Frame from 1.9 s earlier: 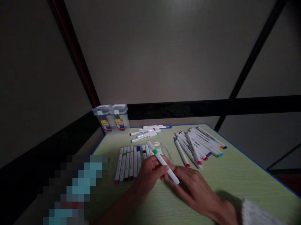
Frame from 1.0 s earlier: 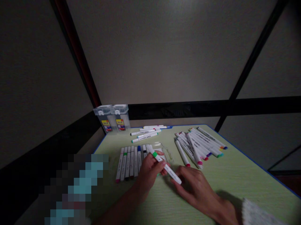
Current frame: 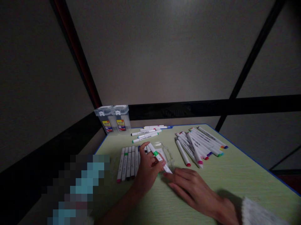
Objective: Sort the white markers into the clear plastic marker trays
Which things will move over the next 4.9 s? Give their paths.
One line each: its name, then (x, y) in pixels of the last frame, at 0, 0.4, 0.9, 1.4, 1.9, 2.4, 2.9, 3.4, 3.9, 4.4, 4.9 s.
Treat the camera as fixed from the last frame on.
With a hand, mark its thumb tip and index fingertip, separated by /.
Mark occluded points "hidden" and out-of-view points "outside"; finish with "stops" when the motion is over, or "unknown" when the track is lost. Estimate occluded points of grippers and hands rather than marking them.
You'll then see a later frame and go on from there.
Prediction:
white marker with green band: (162, 162) (162, 165) (148, 153) (151, 156) (156, 161) (159, 162) (159, 161) stops
left hand: (165, 161)/(151, 145) (164, 161)/(154, 145) (147, 145)/(138, 138) (149, 145)/(140, 138) (155, 151)/(148, 141) (159, 153)/(154, 142) (161, 154)/(155, 141) (160, 155)/(155, 140) (162, 158)/(158, 142) (161, 161)/(157, 142) (162, 171)/(168, 166)
right hand: (172, 185)/(164, 180) (170, 188)/(161, 180) (172, 180)/(162, 178) (171, 181)/(172, 187) (169, 183)/(168, 184) (167, 183)/(163, 183) (166, 181)/(163, 183) (165, 179)/(164, 184) (166, 180)/(166, 187) (166, 180)/(165, 186) (167, 178)/(163, 182)

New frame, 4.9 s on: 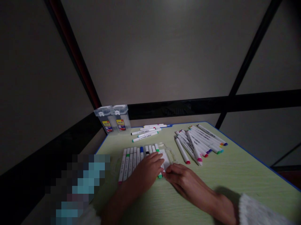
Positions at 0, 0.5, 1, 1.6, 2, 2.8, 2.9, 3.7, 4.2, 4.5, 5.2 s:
left hand: (162, 169)/(168, 164) (159, 170)/(167, 161) (157, 170)/(166, 161) (159, 169)/(166, 162) (159, 167)/(165, 161) (159, 167)/(165, 162) (159, 167)/(165, 162) (155, 156)/(160, 154) (132, 140)/(135, 137) (133, 140)/(134, 136) (134, 143)/(136, 141)
right hand: (167, 176)/(163, 180) (167, 178)/(165, 181) (167, 178)/(164, 181) (168, 178)/(166, 182) (168, 178)/(166, 182) (171, 178)/(166, 184) (170, 178)/(165, 183) (170, 178)/(169, 184) stops

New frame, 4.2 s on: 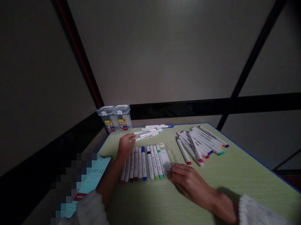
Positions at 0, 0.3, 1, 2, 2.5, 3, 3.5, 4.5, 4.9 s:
white marker with teal end: (147, 136) (147, 136) (147, 137) (146, 135) (148, 136) (151, 136) (151, 136) (151, 140) (153, 144)
clear plastic marker tray: (148, 162) (148, 162) (148, 162) (148, 162) (148, 162) (144, 168) stops
left hand: (134, 140)/(137, 137) (134, 139)/(136, 136) (136, 142)/(137, 141) (138, 133)/(135, 132) (135, 131)/(134, 130) (136, 128)/(137, 127) (137, 128)/(136, 128) (137, 129)/(137, 129) (141, 130)/(141, 131)
right hand: (173, 179)/(172, 185) (173, 178)/(170, 185) (172, 178)/(171, 185) (172, 178)/(171, 186) (176, 181)/(166, 183) (171, 186)/(164, 191) (168, 187)/(159, 172) (167, 190)/(158, 174) (172, 179)/(165, 178)

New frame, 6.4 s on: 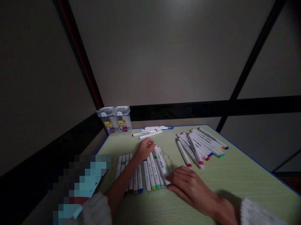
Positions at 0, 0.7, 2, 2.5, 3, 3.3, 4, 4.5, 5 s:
white marker with teal end: (162, 165) (162, 166) (163, 165) (163, 165) (163, 165) (162, 165) (162, 162) (163, 160) (173, 151)
left hand: (156, 145)/(154, 144) (158, 150)/(156, 147) (159, 151)/(158, 145) (160, 151)/(158, 145) (159, 151)/(159, 147) (159, 151)/(159, 146) (160, 145)/(157, 140) (162, 142)/(157, 138) (157, 139)/(157, 135)
right hand: (168, 188)/(167, 186) (168, 188)/(163, 180) (168, 189)/(163, 183) (169, 189)/(165, 184) (169, 188)/(165, 183) (167, 188)/(162, 181) (166, 189)/(158, 179) (168, 186)/(161, 178) (175, 170)/(171, 167)

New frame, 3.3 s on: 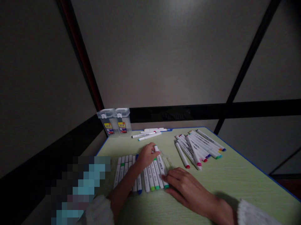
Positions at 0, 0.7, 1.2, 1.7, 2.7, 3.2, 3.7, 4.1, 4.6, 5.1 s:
white marker with teal end: (161, 166) (161, 164) (162, 161) (172, 152) (177, 154) stops
left hand: (159, 153)/(158, 148) (159, 147)/(157, 141) (161, 144)/(157, 140) (156, 141)/(156, 137) (156, 144)/(156, 143) (155, 143)/(155, 142) (150, 138)/(151, 137) (139, 134)/(139, 131) (143, 145)/(143, 139) (145, 146)/(143, 139)
right hand: (166, 190)/(161, 183) (165, 191)/(158, 181) (167, 188)/(160, 179) (173, 171)/(170, 169) (183, 167)/(177, 166) (185, 168)/(180, 169) (188, 168)/(180, 168) (181, 171)/(177, 172) (175, 177)/(173, 183) (173, 177)/(173, 183)

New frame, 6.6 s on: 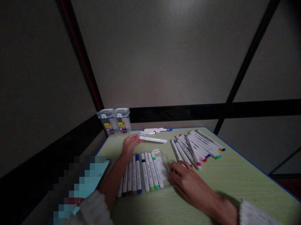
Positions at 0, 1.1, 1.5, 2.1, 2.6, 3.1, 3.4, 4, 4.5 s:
white marker with light blue end: (153, 140) (160, 149) (165, 152) (165, 153) (164, 152) (163, 151) (160, 153) (161, 160) (162, 167)
left hand: (141, 136)/(140, 136) (150, 139)/(148, 139) (158, 141)/(154, 141) (157, 141)/(156, 140) (157, 140)/(155, 140) (154, 135)/(152, 138) (154, 134)/(150, 139) (157, 140)/(154, 141) (156, 151)/(156, 149)
right hand: (173, 177)/(173, 183) (179, 174)/(173, 174) (186, 172)/(175, 173) (188, 175)/(175, 172) (187, 176)/(174, 174) (184, 177)/(169, 169) (178, 179)/(165, 171) (169, 184)/(163, 177) (165, 189)/(160, 180)

